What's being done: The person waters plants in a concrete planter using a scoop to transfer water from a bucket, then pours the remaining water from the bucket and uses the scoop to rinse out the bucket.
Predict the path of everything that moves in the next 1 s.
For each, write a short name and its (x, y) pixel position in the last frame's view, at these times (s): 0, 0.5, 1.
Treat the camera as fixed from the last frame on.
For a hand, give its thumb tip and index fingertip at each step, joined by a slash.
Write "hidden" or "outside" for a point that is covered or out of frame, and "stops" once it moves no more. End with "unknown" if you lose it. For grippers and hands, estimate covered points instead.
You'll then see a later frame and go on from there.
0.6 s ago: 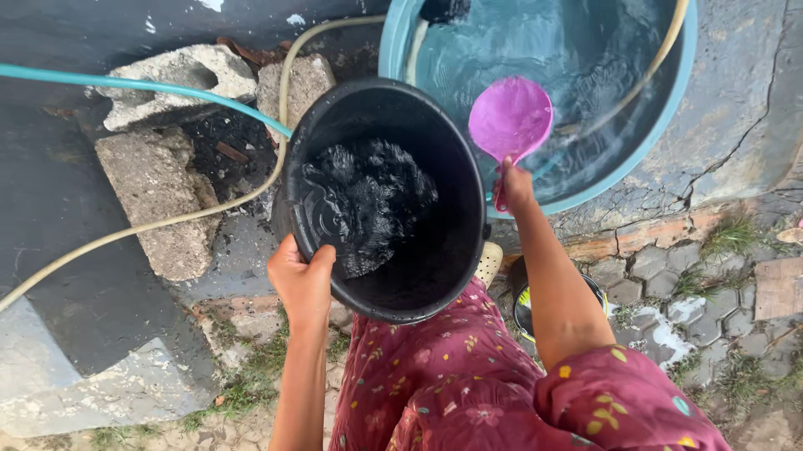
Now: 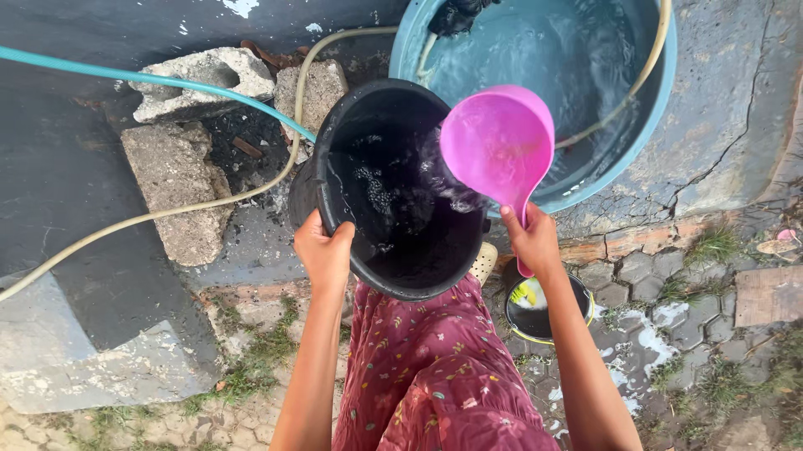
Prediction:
black plastic bucket: (397, 190) (394, 199) (389, 205)
pink plastic scoop: (499, 148) (453, 165) (562, 120)
left hand: (345, 225)/(347, 221) (354, 229)/(350, 235) (345, 240)/(342, 242)
right hand: (504, 208)/(511, 225) (478, 231)/(494, 230) (539, 185)/(553, 183)

